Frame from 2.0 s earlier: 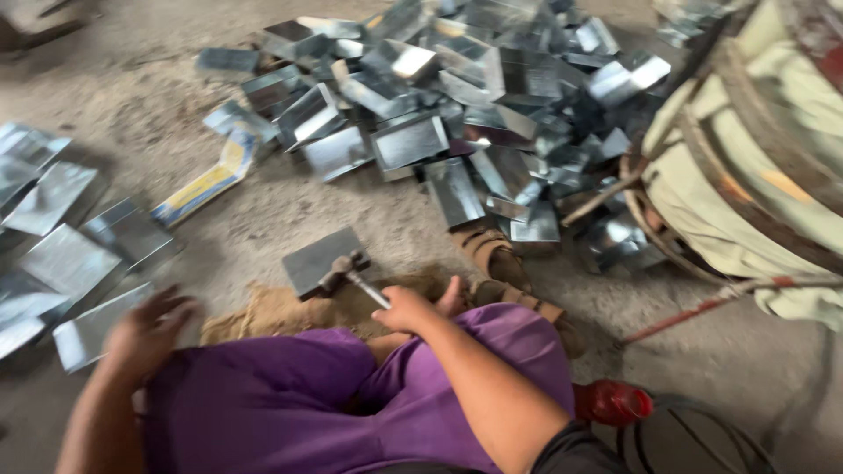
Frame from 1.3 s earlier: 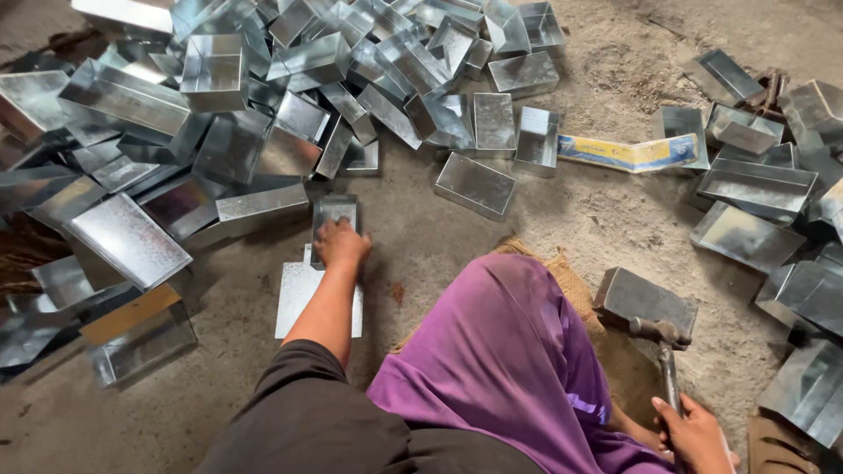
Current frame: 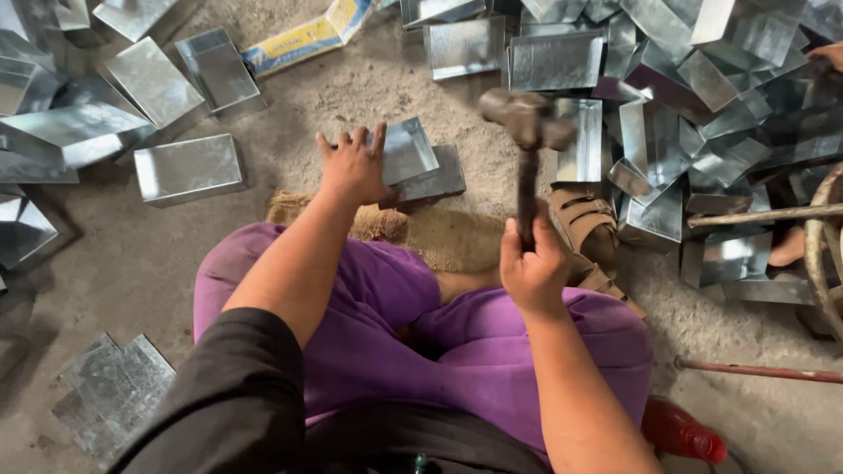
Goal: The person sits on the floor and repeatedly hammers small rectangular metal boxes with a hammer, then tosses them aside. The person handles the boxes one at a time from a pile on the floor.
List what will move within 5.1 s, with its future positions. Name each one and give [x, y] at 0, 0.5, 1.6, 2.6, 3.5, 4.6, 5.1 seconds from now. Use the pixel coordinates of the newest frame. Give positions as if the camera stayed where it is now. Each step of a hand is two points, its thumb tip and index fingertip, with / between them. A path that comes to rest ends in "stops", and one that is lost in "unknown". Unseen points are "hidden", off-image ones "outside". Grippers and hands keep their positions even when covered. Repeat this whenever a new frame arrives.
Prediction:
ball-peen hammer: [527, 171] [479, 191] [707, 179] [515, 190] [737, 169] [536, 184] [516, 188]
small rectangular metal box: [393, 155] [395, 156] [435, 173] [400, 171] [446, 176] [420, 196] [412, 173]
left hand: [400, 200]/[381, 120] [394, 198]/[388, 121] [415, 172]/[411, 136] [414, 162]/[429, 157] [419, 171]/[423, 148] [407, 166]/[411, 152] [427, 222]/[414, 137]
right hand: [511, 221]/[524, 199] [488, 233]/[494, 208] [610, 217]/[638, 184] [511, 238]/[518, 233] [632, 237]/[652, 215] [531, 241]/[535, 234] [517, 241]/[525, 223]

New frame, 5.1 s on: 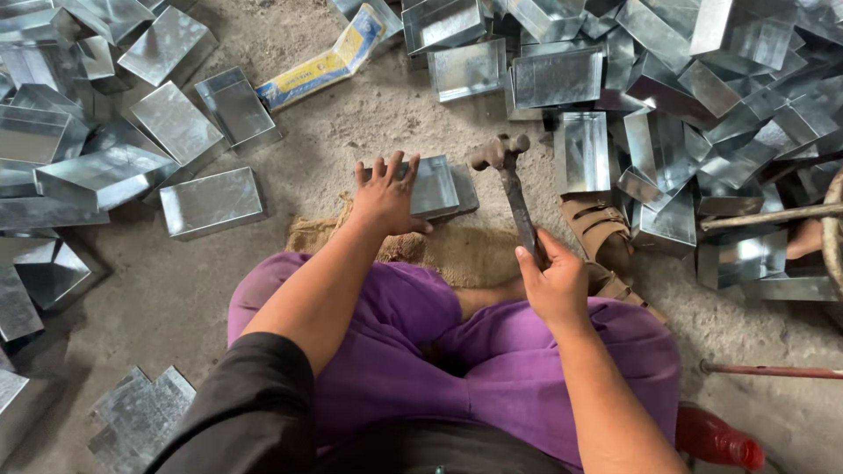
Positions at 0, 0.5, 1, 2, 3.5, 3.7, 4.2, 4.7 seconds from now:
ball-peen hammer: [515, 198] [624, 185] [521, 208] [532, 210] [505, 196] [507, 192] [482, 195] [473, 216]
small rectangular metal box: [412, 188] [431, 168] [433, 166] [388, 209] [386, 201] [392, 206] [399, 201] [408, 195]
left hand: [431, 235]/[413, 153] [441, 214]/[403, 136] [441, 210]/[402, 135] [398, 197]/[368, 170] [392, 219]/[386, 161] [410, 255]/[403, 169] [397, 244]/[413, 165] [394, 236]/[412, 160]
right hand: [519, 249]/[527, 231] [603, 251]/[617, 228] [533, 265]/[543, 240] [512, 253]/[514, 260] [509, 243]/[518, 225] [508, 238]/[516, 222] [493, 235]/[501, 217] [491, 251]/[501, 232]

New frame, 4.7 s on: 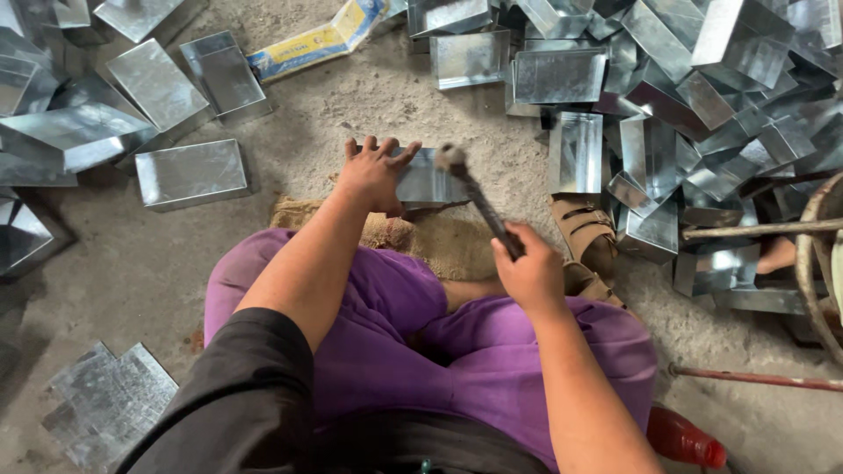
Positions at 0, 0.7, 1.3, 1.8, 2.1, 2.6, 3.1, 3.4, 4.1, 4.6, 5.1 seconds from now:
ball-peen hammer: [479, 203] [493, 200] [491, 206] [515, 198] [562, 177] [576, 123] [502, 121] [483, 158] [518, 230] [465, 221] [465, 229]
small rectangular metal box: [411, 176] [399, 174] [385, 190] [406, 182] [426, 156] [442, 173] [448, 175] [444, 170] [406, 200] [522, 63] hidden
left hand: [394, 217]/[419, 140] [398, 211]/[400, 137] [401, 176]/[379, 154] [396, 163]/[391, 159] [400, 158]/[393, 131] [416, 172]/[410, 145] [419, 173]/[415, 148] [417, 172]/[412, 149] [394, 184]/[382, 135] [453, 68]/[452, 68] [416, 238]/[409, 191]
right hand: [494, 239]/[506, 221] [505, 246]/[518, 224] [499, 247]/[511, 234] [514, 246]/[527, 227] [554, 244]/[575, 212] [534, 200]/[550, 192] [499, 200]/[511, 181] [496, 214]/[508, 189] [515, 252]/[524, 238] [469, 254]/[472, 236] [465, 263]/[476, 236]

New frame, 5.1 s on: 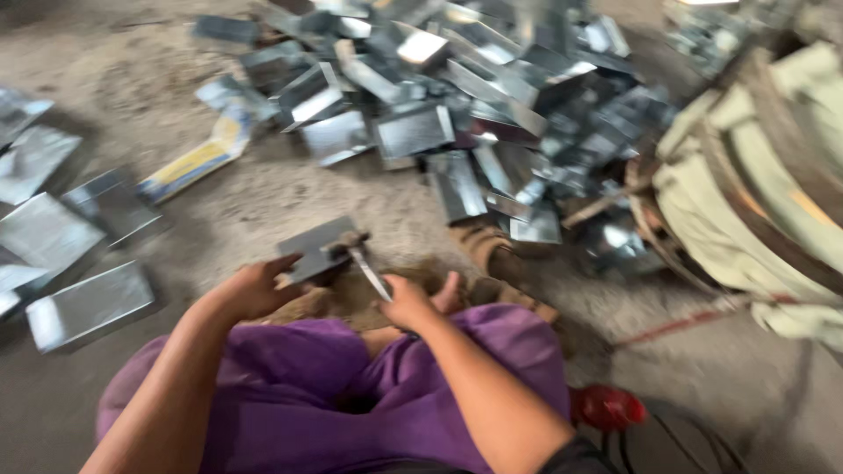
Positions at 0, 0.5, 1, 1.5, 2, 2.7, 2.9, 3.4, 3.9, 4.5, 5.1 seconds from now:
ball-peen hammer: [369, 273] [398, 269] [393, 273] [393, 277] [388, 285] [379, 233] [350, 253] [363, 249] [388, 257] [438, 156] [353, 198]
small rectangular metal box: [91, 305] [91, 305] [108, 285] [96, 304] [215, 267] [291, 245] [287, 232] [291, 233] [300, 253] [328, 237] [320, 237]
left hand: [308, 291]/[299, 251] [117, 364]/[79, 343] [131, 311]/[104, 246] [120, 319]/[84, 267] [206, 286]/[207, 275] [293, 283]/[287, 215] [291, 270]/[278, 203] [294, 273]/[274, 203] [282, 232]/[289, 231] [304, 241]/[299, 216] [288, 237]/[293, 211]
right hand: [376, 304]/[382, 277] [395, 295]/[402, 291] [386, 303]/[394, 283] [384, 303]/[391, 284] [386, 299]/[387, 300] [378, 266]/[385, 255] [364, 276]/[370, 258] [371, 271]/[381, 256] [392, 287]/[398, 268] [392, 227]/[411, 192] [358, 245]/[372, 211]

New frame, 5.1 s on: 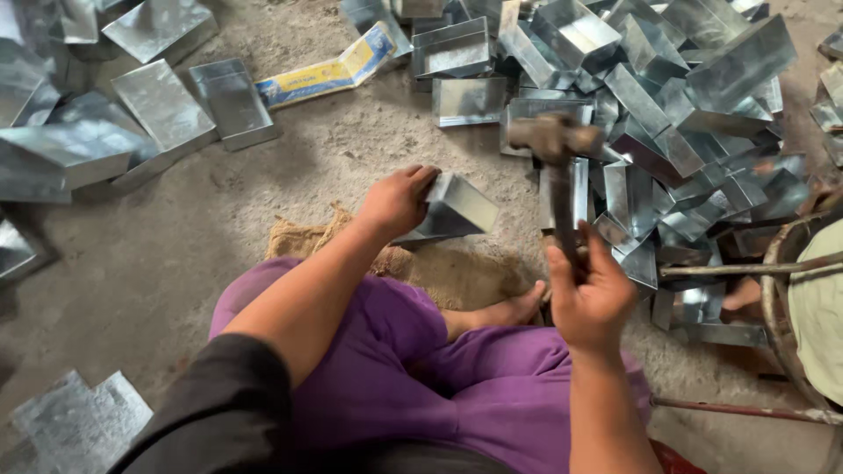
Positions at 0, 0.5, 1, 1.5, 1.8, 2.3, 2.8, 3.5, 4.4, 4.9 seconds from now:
ball-peen hammer: [561, 195] [504, 236] [512, 228] [515, 225] [517, 227] [511, 225] [526, 229] [504, 232] [492, 190] [573, 217]
small rectangular metal box: [454, 208] [409, 200] [408, 202] [406, 203] [407, 201] [407, 201] [410, 209] [414, 198] [448, 206] [407, 202]
left hand: [423, 198]/[435, 173] [422, 193]/[434, 190] [418, 195]/[430, 186] [434, 226]/[415, 167] [416, 246]/[416, 165] [429, 210]/[409, 162] [385, 189]/[399, 176] [423, 193]/[432, 182] [419, 199]/[423, 174] [414, 200]/[429, 186]
right hand: [553, 246]/[574, 214] [506, 270]/[519, 255] [511, 261]/[515, 258] [511, 263]/[512, 260] [513, 259]/[514, 254] [510, 262]/[513, 254] [518, 260]/[517, 260] [508, 267]/[518, 252] [501, 233]/[516, 209] [554, 265]/[566, 252]

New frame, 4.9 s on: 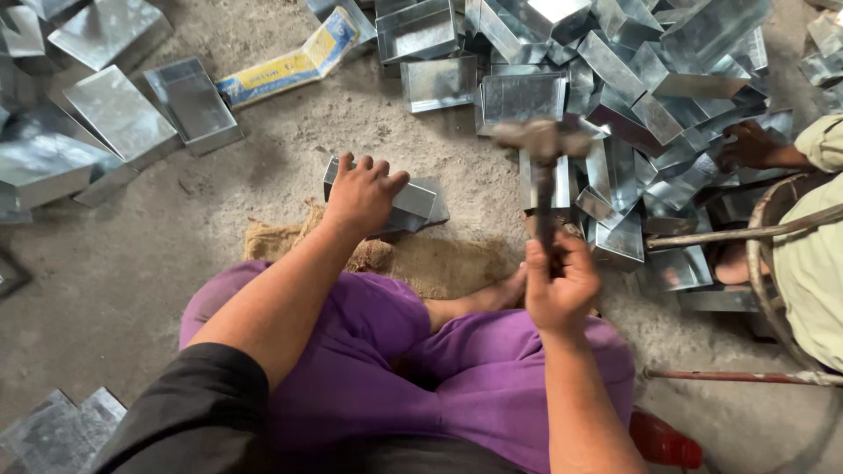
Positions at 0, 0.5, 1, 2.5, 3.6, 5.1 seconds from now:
ball-peen hammer: [544, 195] [490, 209] [498, 206] [468, 223] [497, 222] [446, 256]
small rectangular metal box: [381, 195] [379, 197] [382, 200] [372, 215] [379, 199] [435, 249]
left hand: [387, 192]/[402, 176] [386, 187]/[399, 180] [400, 210]/[377, 161] [384, 210]/[359, 170] [397, 218]/[383, 164] [398, 277]/[454, 207]
right hand: [529, 246]/[540, 231] [491, 245]/[501, 230] [498, 248]/[510, 231] [478, 257]/[489, 244] [495, 249]/[503, 239] [435, 271]/[448, 252]

